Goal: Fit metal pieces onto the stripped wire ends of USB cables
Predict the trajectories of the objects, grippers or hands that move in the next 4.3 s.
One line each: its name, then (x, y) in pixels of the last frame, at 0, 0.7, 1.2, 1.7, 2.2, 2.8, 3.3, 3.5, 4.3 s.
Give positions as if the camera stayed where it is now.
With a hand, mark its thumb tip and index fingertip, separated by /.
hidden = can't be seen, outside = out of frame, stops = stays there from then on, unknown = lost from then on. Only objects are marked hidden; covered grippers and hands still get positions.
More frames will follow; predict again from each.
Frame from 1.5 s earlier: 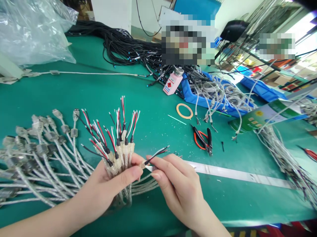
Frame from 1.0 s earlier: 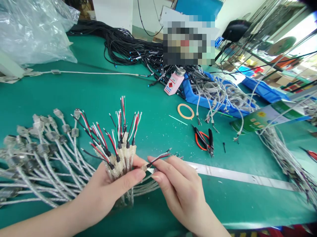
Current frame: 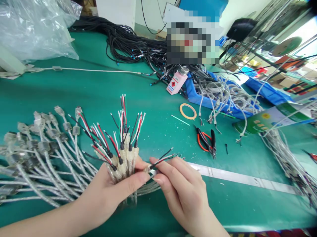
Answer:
left hand: (146, 173)/(146, 170) (147, 174)/(146, 172) (142, 169)/(145, 169) (143, 168)/(146, 173) (144, 173)/(146, 172) (144, 172)/(145, 170) (144, 168)/(146, 173) (143, 167)/(145, 167) (145, 170)/(145, 167)

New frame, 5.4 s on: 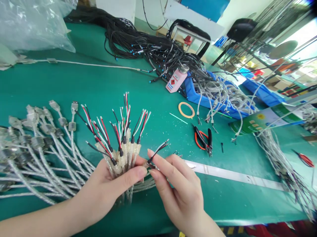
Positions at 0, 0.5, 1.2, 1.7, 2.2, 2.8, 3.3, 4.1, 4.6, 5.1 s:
right hand: (155, 172)/(149, 153) (154, 171)/(148, 152) (153, 171)/(149, 151) (151, 170)/(149, 150) (154, 170)/(149, 153) (153, 170)/(148, 154) (152, 169)/(149, 153) (156, 168)/(149, 157) (155, 169)/(148, 158) (154, 170)/(147, 160)

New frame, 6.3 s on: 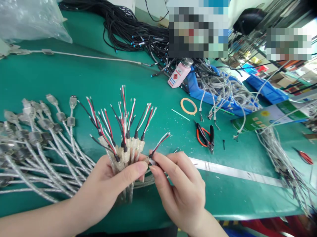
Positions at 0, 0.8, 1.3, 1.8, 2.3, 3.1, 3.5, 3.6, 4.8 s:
left hand: (143, 163)/(146, 167) (142, 160)/(143, 167) (137, 159)/(137, 178) (139, 159)/(139, 174) (140, 161)/(142, 169) (140, 159)/(139, 176) (143, 160)/(144, 164) (143, 161)/(144, 163) (142, 161)/(144, 167)

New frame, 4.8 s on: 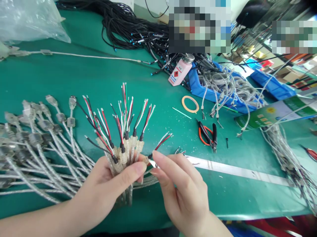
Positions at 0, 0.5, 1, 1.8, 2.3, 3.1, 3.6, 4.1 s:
small metal blade: (153, 163) hidden hidden (153, 163) (162, 159) (177, 152) (174, 161) hidden
left hand: (142, 162)/(144, 168) (142, 161)/(140, 179) (141, 160)/(140, 181) (141, 161)/(142, 169) (141, 162)/(142, 172) (143, 160)/(146, 161) (145, 167)/(145, 171) (141, 160)/(143, 166)
right hand: (161, 170)/(153, 155) (163, 170)/(147, 157) (162, 169)/(149, 159) (158, 170)/(156, 168) (162, 172)/(149, 160) (178, 158)/(178, 146) (161, 164)/(158, 166) (163, 172)/(152, 155)

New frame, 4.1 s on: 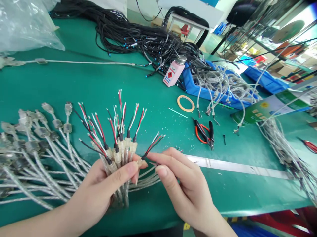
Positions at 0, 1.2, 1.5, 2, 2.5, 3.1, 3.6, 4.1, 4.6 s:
small metal blade: hidden (149, 163) (151, 163) (149, 165) (152, 163) (164, 167) (150, 162) stops
left hand: (136, 161)/(138, 167) (136, 163)/(136, 165) (136, 163)/(136, 168) (137, 165)/(139, 162) (136, 165)/(137, 168) (140, 166)/(140, 163) (135, 162)/(134, 176) (137, 161)/(137, 165) (135, 163)/(131, 171)
right hand: (157, 171)/(147, 156) (152, 167)/(149, 154) (154, 168)/(149, 155) (152, 169)/(147, 158) (154, 168)/(152, 156) (156, 171)/(151, 154) (158, 167)/(151, 161) (158, 167)/(149, 163) (157, 167)/(148, 163)

